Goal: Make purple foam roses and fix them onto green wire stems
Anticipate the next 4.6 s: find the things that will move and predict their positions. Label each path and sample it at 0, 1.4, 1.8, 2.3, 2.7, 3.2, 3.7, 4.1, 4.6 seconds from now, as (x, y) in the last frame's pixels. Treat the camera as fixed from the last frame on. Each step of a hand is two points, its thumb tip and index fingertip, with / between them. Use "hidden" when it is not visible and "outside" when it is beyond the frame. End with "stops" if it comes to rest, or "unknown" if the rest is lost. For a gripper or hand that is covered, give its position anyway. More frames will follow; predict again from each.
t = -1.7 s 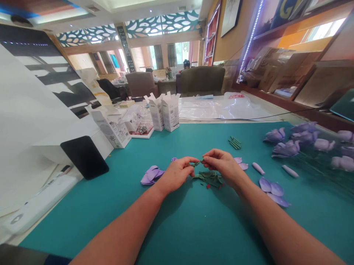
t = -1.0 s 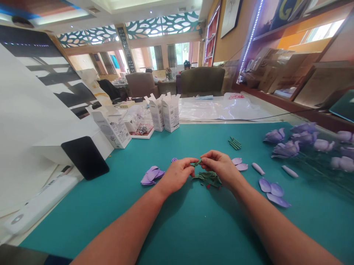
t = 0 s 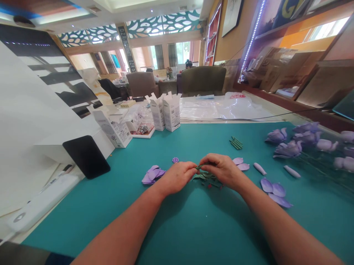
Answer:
long green flower stem: (197, 167) (190, 157) (192, 158) (196, 161) stops
small green connector piece: hidden hidden hidden hidden hidden (209, 176) (212, 164) (207, 161) (203, 160)
left hand: (197, 170)/(197, 179) (186, 168)/(192, 161) (189, 169)/(194, 162) (192, 170)/(196, 162) (192, 170)/(197, 163) (193, 169)/(197, 163) (189, 169)/(196, 164) (196, 166)/(199, 167) (196, 165)/(195, 173)
right hand: (202, 167)/(200, 169) (202, 165)/(194, 163) (215, 158)/(208, 157) (221, 163)/(218, 166) (220, 169)/(216, 172) (212, 182)/(213, 183) (214, 167)/(213, 169) (206, 159)/(206, 158) (202, 157)/(205, 161)

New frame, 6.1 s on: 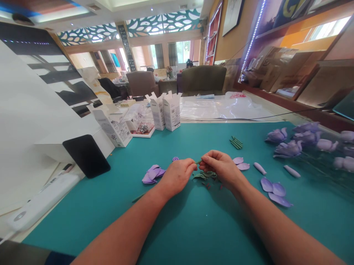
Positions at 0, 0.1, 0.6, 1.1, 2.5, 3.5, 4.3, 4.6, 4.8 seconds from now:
green pronged sepal piece: hidden hidden hidden hidden (216, 168) (215, 168) (210, 162) (207, 161) (206, 160)
left hand: (195, 165)/(197, 172) (195, 164)/(197, 172) (195, 167)/(195, 172) (196, 167)/(191, 175) (195, 166)/(195, 173) (190, 168)/(197, 162) stops
right hand: (200, 157)/(204, 161) (200, 157)/(203, 161) (198, 159)/(201, 161) (201, 155)/(204, 160) (223, 157)/(218, 158) (226, 178)/(218, 179) (213, 163)/(215, 163) (209, 164)/(205, 155) (207, 165)/(203, 158)

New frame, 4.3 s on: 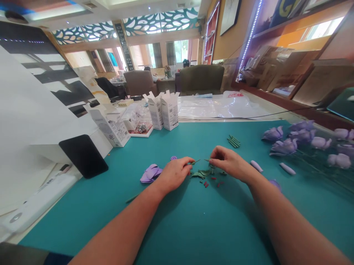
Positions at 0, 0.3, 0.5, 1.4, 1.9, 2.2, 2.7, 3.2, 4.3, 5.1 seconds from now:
green pronged sepal piece: (208, 160) (205, 160) (203, 159) (201, 159) stops
right hand: (210, 161)/(213, 161) (207, 163)/(203, 154) (205, 163)/(200, 157) (204, 163)/(201, 159) (205, 164)/(201, 160) (205, 164)/(200, 160) (204, 164)/(200, 161) (207, 155)/(205, 155) (207, 167)/(205, 170) (218, 174)/(213, 174)

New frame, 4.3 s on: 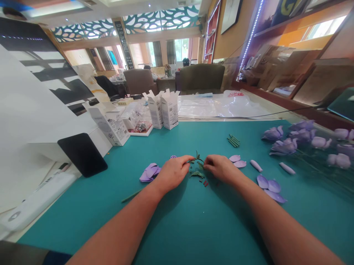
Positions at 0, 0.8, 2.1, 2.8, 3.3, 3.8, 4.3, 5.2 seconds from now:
left hand: (188, 164)/(195, 159) (188, 166)/(196, 161) (190, 164)/(195, 162) (187, 164)/(194, 162) (191, 164)/(195, 164) (192, 165)/(192, 170) stops
right hand: (207, 167)/(205, 169) (217, 174)/(212, 173) (211, 164)/(204, 164) (204, 170)/(202, 173) (208, 170)/(205, 173) (205, 160)/(202, 162) (203, 160)/(201, 163) (202, 160)/(201, 164)

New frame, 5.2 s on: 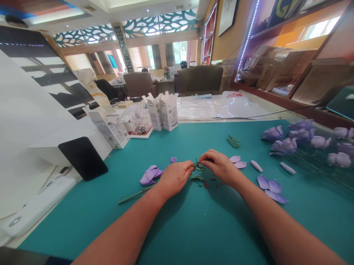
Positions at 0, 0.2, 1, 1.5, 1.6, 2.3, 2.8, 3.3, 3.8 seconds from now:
long green flower stem: (195, 166) (195, 166) (195, 166) (195, 166) (195, 166) (194, 165) (193, 165) (193, 164) (188, 157)
green pronged sepal piece: (197, 163) (197, 163) (198, 163) (198, 163) (197, 163) (207, 158) (208, 156) (212, 153) (206, 140)
left hand: (193, 168)/(193, 174) (193, 169)/(193, 174) (193, 168)/(193, 174) (193, 168)/(194, 174) (193, 169)/(194, 174) (190, 171)/(193, 171) (191, 169)/(193, 173) (190, 169)/(193, 168) (184, 166)/(190, 163)
right hand: (202, 162)/(201, 166) (202, 162)/(201, 166) (202, 162)/(200, 166) (202, 162)/(200, 167) (202, 162)/(200, 167) (210, 155)/(208, 158) (212, 152)/(210, 154) (215, 149)/(216, 153) (216, 150)/(215, 154)

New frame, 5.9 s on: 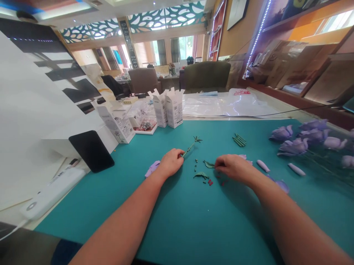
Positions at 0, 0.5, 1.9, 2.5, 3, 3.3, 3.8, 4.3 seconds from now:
long green flower stem: (184, 154) (185, 153) (187, 146) stops
tiny red piece: hidden hidden (201, 161) (192, 158) (193, 156) (195, 157) stops
left hand: (181, 158)/(185, 156) (181, 158)/(185, 155) (200, 165)/(204, 162) (191, 156)/(191, 155) (192, 156)/(194, 155) (195, 160)/(195, 156) (194, 159)/(199, 156) (195, 160)/(198, 158)
right hand: (221, 169)/(217, 172) (218, 165)/(215, 168) (203, 164)/(205, 165) (203, 168)/(192, 161) (203, 164)/(198, 162) (204, 159)/(203, 158) (202, 157)/(198, 157) (202, 158)/(197, 158)

